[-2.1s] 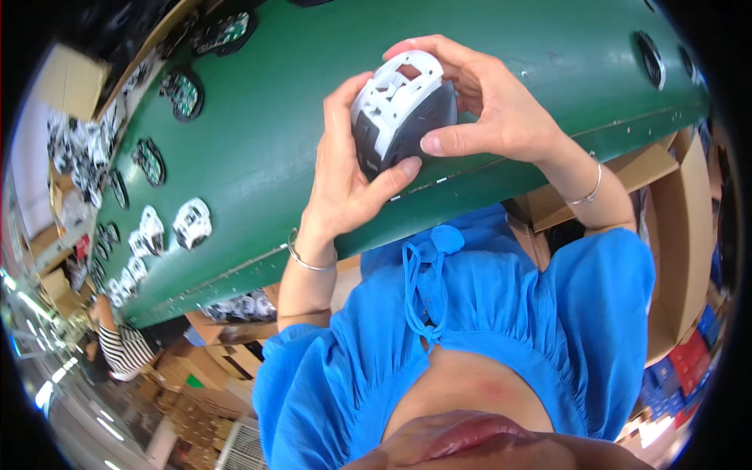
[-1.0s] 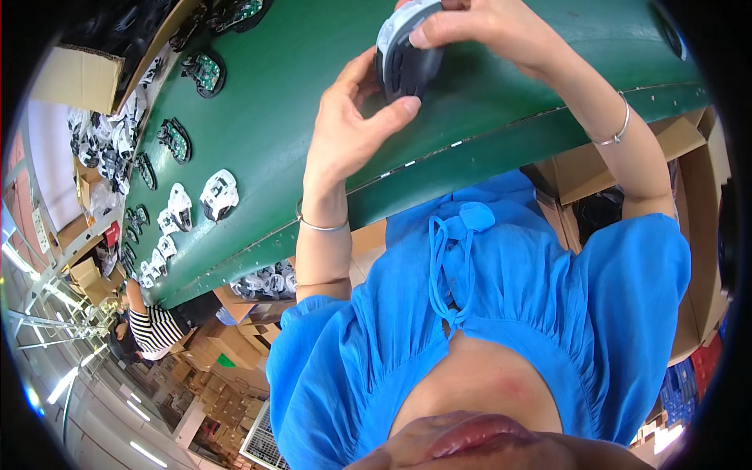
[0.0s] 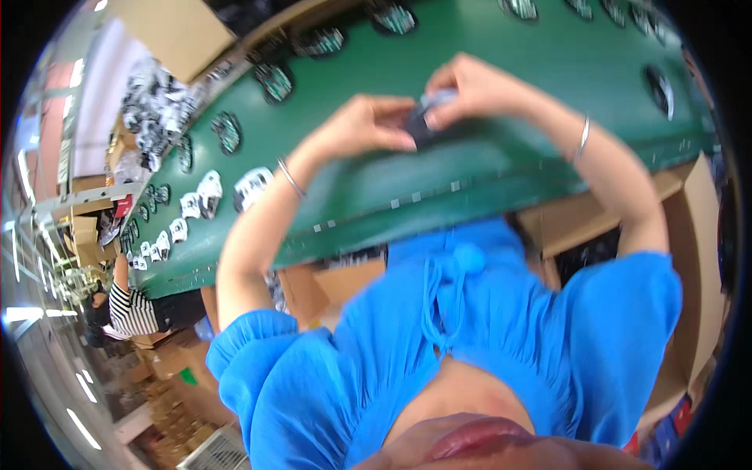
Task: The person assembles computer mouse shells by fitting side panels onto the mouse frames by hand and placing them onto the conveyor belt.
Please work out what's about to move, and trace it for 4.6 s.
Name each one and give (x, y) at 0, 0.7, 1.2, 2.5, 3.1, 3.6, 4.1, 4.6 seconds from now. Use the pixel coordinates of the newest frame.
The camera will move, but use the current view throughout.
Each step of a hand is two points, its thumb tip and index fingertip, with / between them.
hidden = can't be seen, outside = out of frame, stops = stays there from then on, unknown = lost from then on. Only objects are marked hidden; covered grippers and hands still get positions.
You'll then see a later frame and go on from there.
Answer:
white and black mouse shell: (431, 115) (315, 105) (313, 108) (315, 133) (311, 139) (326, 126) (364, 138) (347, 136)
black side panel: hidden hidden hidden (375, 108) (382, 107) (388, 100) (416, 155) (408, 136)
left hand: (412, 143)/(411, 103) (331, 92)/(345, 86) (333, 99)/(350, 82) (334, 102)/(365, 96) (359, 111)/(353, 98) (394, 138)/(369, 104) (406, 181)/(384, 117) (387, 176)/(375, 119)
right hand: (438, 127)/(438, 106) outside outside (381, 102)/(385, 106) (378, 98)/(383, 89) (393, 102)/(385, 94) (410, 152)/(385, 95) (401, 123)/(394, 91)

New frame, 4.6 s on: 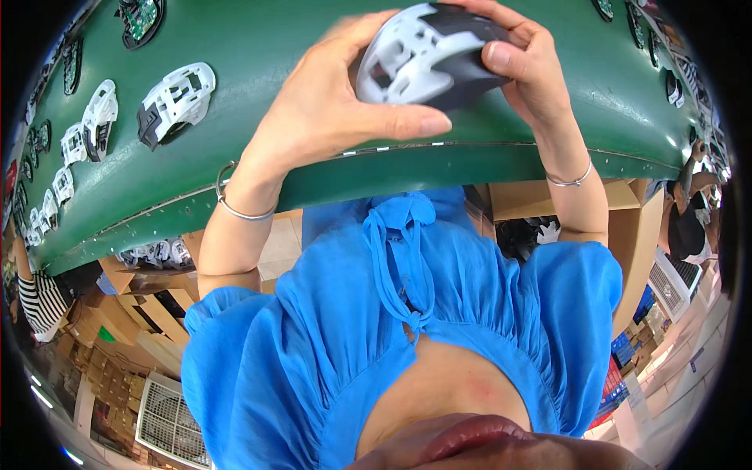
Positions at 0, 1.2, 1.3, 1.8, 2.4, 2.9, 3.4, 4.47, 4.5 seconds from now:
white and black mouse shell: (425, 56) (404, 49) (405, 53) (399, 49) (423, 40) (524, 15) (629, 60) stops
white and black mouse shell: (176, 103) (176, 103) (176, 103) (176, 103) (176, 103) (176, 103) (244, 46) (252, 25) (253, 15)
left hand: (435, 126)/(418, 30) (388, 71)/(375, 4) (378, 77)/(372, 14) (346, 82)/(349, 19) (388, 66)/(396, 13) (302, 110)/(300, 23) (245, 77)/(212, 30) (245, 52)/(231, 11) (243, 42)/(234, 8)
right hand: (474, 59)/(449, 4) (414, 80)/(411, 2) (415, 80)/(414, 3) (407, 72)/(411, 9) (426, 68)/(435, 6) (516, 37)/outside unknown

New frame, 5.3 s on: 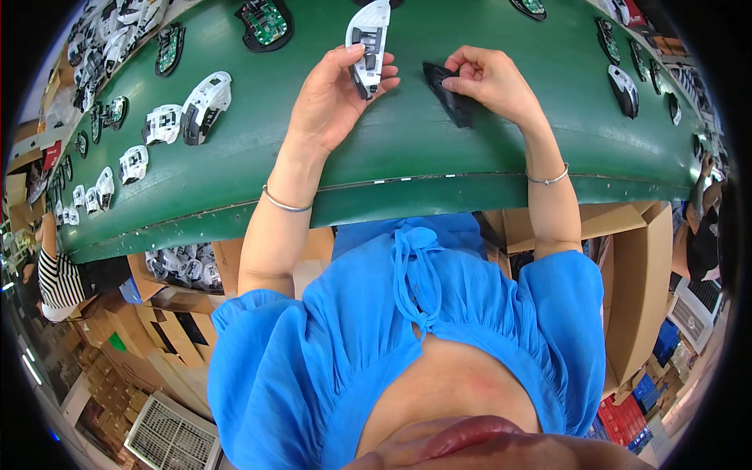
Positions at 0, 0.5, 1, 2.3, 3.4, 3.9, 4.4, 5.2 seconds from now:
white and black mouse shell: (368, 47) (365, 65) (360, 67) (347, 78) (382, 72) (399, 110) (406, 97) (415, 118)
black slotted side panel: (448, 94) (422, 77) (431, 59) (363, 71) (402, 89) (409, 134) (407, 109) (413, 134)
left hand: (350, 47)/(378, 45) (349, 56)/(392, 46) (347, 61)/(389, 48) (300, 46)/(374, 43) (395, 125)/(374, 51) (403, 152)/(390, 82) (382, 136)/(366, 77) (381, 146)/(394, 97)
right hand: (449, 87)/(453, 74) (446, 96)/(435, 88) (434, 78)/(436, 61) (371, 59)/(383, 60) (403, 76)/(419, 3) (416, 140)/(400, 71) (425, 92)/(422, 71) (431, 148)/(417, 110)

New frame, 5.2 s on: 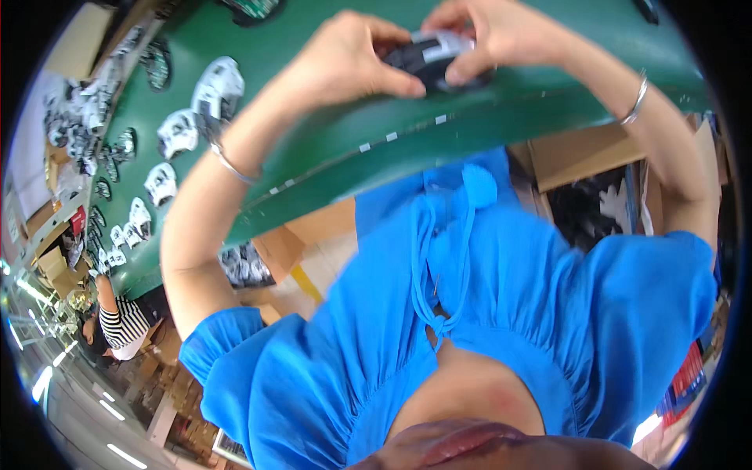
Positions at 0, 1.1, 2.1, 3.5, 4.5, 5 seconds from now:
white and black mouse shell: (435, 59) (287, 39) (266, 45) (266, 60) (362, 60) outside
black side panel: hidden hidden hidden (293, 25) (406, 65) hidden
left hand: (409, 94)/(406, 44) (272, 28)/(301, 15) (242, 36)/(275, 9) (272, 39)/(265, 21) (397, 99)/(361, 49) (301, 82)/(241, 49)

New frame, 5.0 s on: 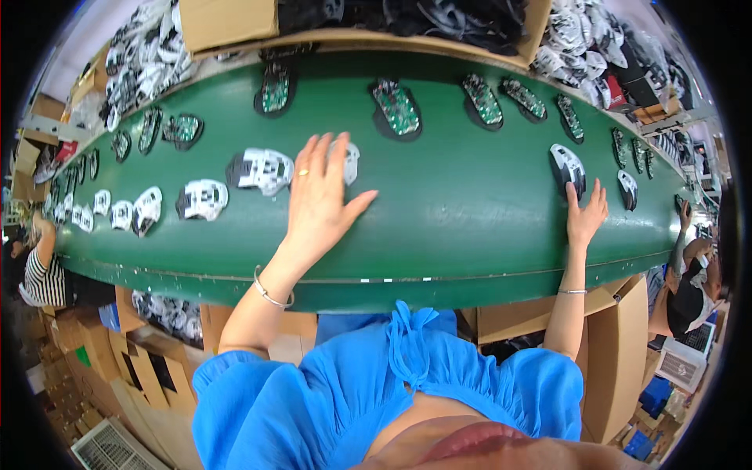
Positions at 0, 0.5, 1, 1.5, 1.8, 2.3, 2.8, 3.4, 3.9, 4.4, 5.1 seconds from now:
white and black mouse shell: (342, 164) (354, 175) (336, 158) (341, 170) (361, 191) (363, 182) (333, 176) (348, 192) (363, 188) (377, 197) (375, 206)
black side panel: hidden hidden hidden (397, 117) (430, 137) (406, 155) (370, 172) (378, 189) (399, 182) (421, 193) (408, 215)
left hand: (364, 192)/(342, 137) (360, 193)/(344, 149) (349, 180)/(318, 146) (344, 161)/(348, 152) (339, 200)/(353, 145) (363, 214)/(326, 138) (319, 168)/(345, 156) (364, 181)/(362, 155) (381, 231)/(352, 153) (385, 245)/(366, 157) (380, 245)/(371, 182)
right hand: (571, 184)/(598, 177) outside outside (419, 142)/(409, 126) (458, 162)/(437, 149) (423, 183)/(416, 169) (381, 189)/(386, 184) (379, 195)/(376, 185) (391, 212)/(388, 182) (413, 224)/(409, 187) (392, 246)/(391, 214)

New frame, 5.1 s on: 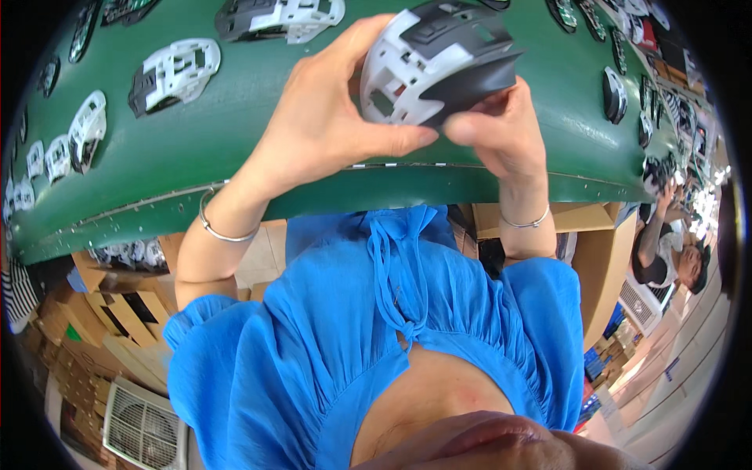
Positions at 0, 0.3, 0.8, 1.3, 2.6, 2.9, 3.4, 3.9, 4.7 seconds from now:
white and black mouse shell: (432, 65) (444, 102) (428, 98) (378, 12) (348, 20) (340, 37) (333, 35) (354, 28) (394, 84)
black side panel: (472, 87) (466, 138) hidden hidden hidden hidden hidden hidden hidden
black slotted side panel: hidden hidden hidden hidden (383, 12) (364, 25) (365, 24) (388, 21) (405, 116)
left hand: (434, 123)/(415, 33) (413, 171)/(422, 61) (434, 150)/(417, 81) outside/(396, 9) outside outside (350, 46)/(362, 0) (382, 74)/outside (379, 149)/(390, 40)
right hand: (446, 126)/(443, 80) (490, 67)/(477, 46) (444, 134)/(443, 58) (382, 64)/(394, 4) (393, 8)/outside (367, 37)/outside (357, 32)/outside (387, 39)/outside (401, 127)/(390, 16)

